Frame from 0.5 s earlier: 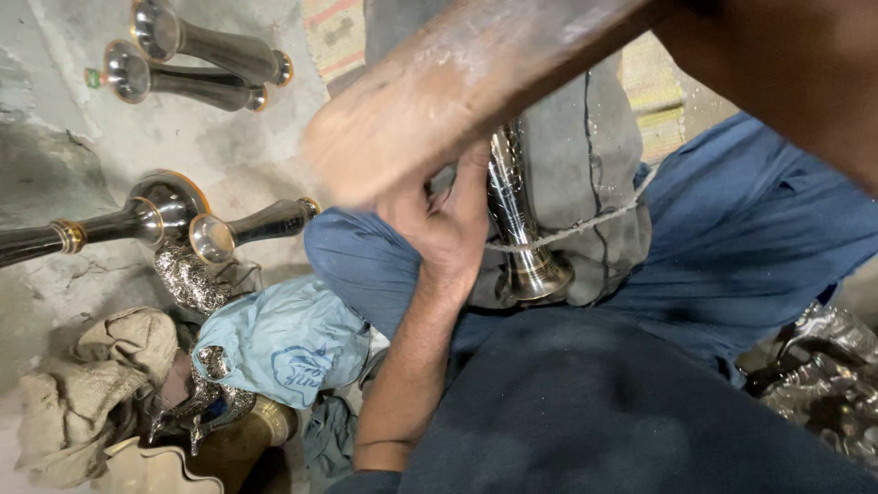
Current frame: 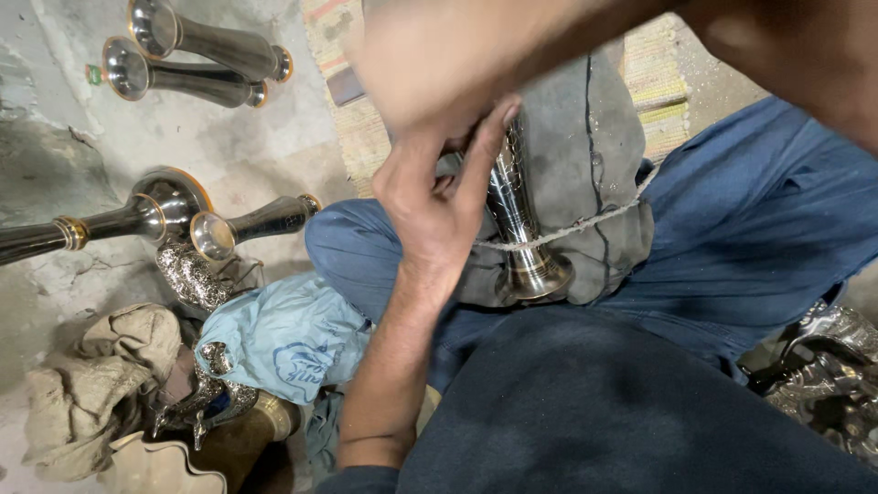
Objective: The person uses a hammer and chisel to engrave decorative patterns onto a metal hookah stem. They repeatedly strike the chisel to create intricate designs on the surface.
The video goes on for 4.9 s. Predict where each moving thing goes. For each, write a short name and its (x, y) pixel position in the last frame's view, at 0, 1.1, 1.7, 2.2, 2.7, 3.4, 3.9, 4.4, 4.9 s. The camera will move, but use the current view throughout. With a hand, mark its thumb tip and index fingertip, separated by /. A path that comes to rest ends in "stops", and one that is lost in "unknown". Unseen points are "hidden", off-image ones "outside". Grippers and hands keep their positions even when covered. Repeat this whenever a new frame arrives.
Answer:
wooden block mallet: (514, 34) (687, 24) (692, 96) (714, 83) (477, 37) (547, 48) (648, 13) (728, 75) (694, 113)
small metal chisel: hidden (545, 68) (588, 105) (549, 88) (406, 144) hidden hidden (550, 121) (565, 148)
engraved dark metal vase-shaped stem: (508, 189) (508, 189) (508, 189) (508, 189) (496, 174) (478, 189) stops
left hand: (499, 119)/(470, 92) (549, 99)/(535, 42) (579, 129)/(593, 83) (554, 110)/(567, 57) (423, 142)/(407, 126) (482, 144)/(464, 114) (506, 138)/(496, 83) (548, 156)/(562, 102) (551, 169)/(580, 127)
right hand: (671, 30)/(680, 23) (711, 37)/(718, 47) (674, 87)/(699, 98) (674, 99)/(704, 87) (471, 137)/(496, 27) (626, 32)/outside (685, 30)/outside (703, 70)/(738, 50) (701, 79)/(741, 82)

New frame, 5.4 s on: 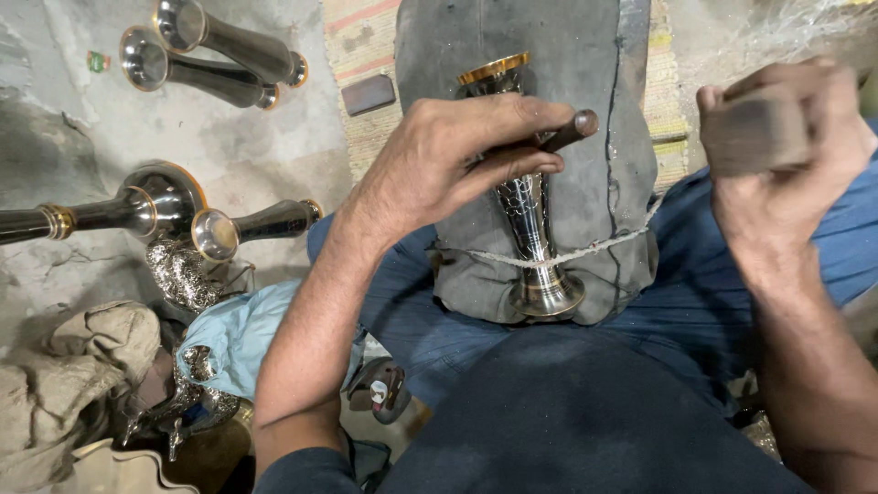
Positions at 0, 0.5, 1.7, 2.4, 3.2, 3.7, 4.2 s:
wooden block mallet: (757, 133) (726, 170) (578, 79) (550, 72) (531, 68) (567, 65) (529, 64)
small metal chisel: (556, 140) (589, 187) hidden (421, 193) (424, 201) (437, 195) (506, 203)
left hand: (546, 173)/(565, 119) (564, 195)/(603, 165) (507, 158)/(491, 131) (437, 193)/(424, 172) (440, 200)/(428, 179) (451, 195)/(441, 173) (523, 210)/(498, 181)
right hand: (725, 114)/(758, 97) (725, 101)/(744, 109) (649, 77)/(645, 23) (535, 156)/(532, 63) (517, 163)/(547, 36) (537, 152)/(538, 52) (523, 145)/(550, 34)

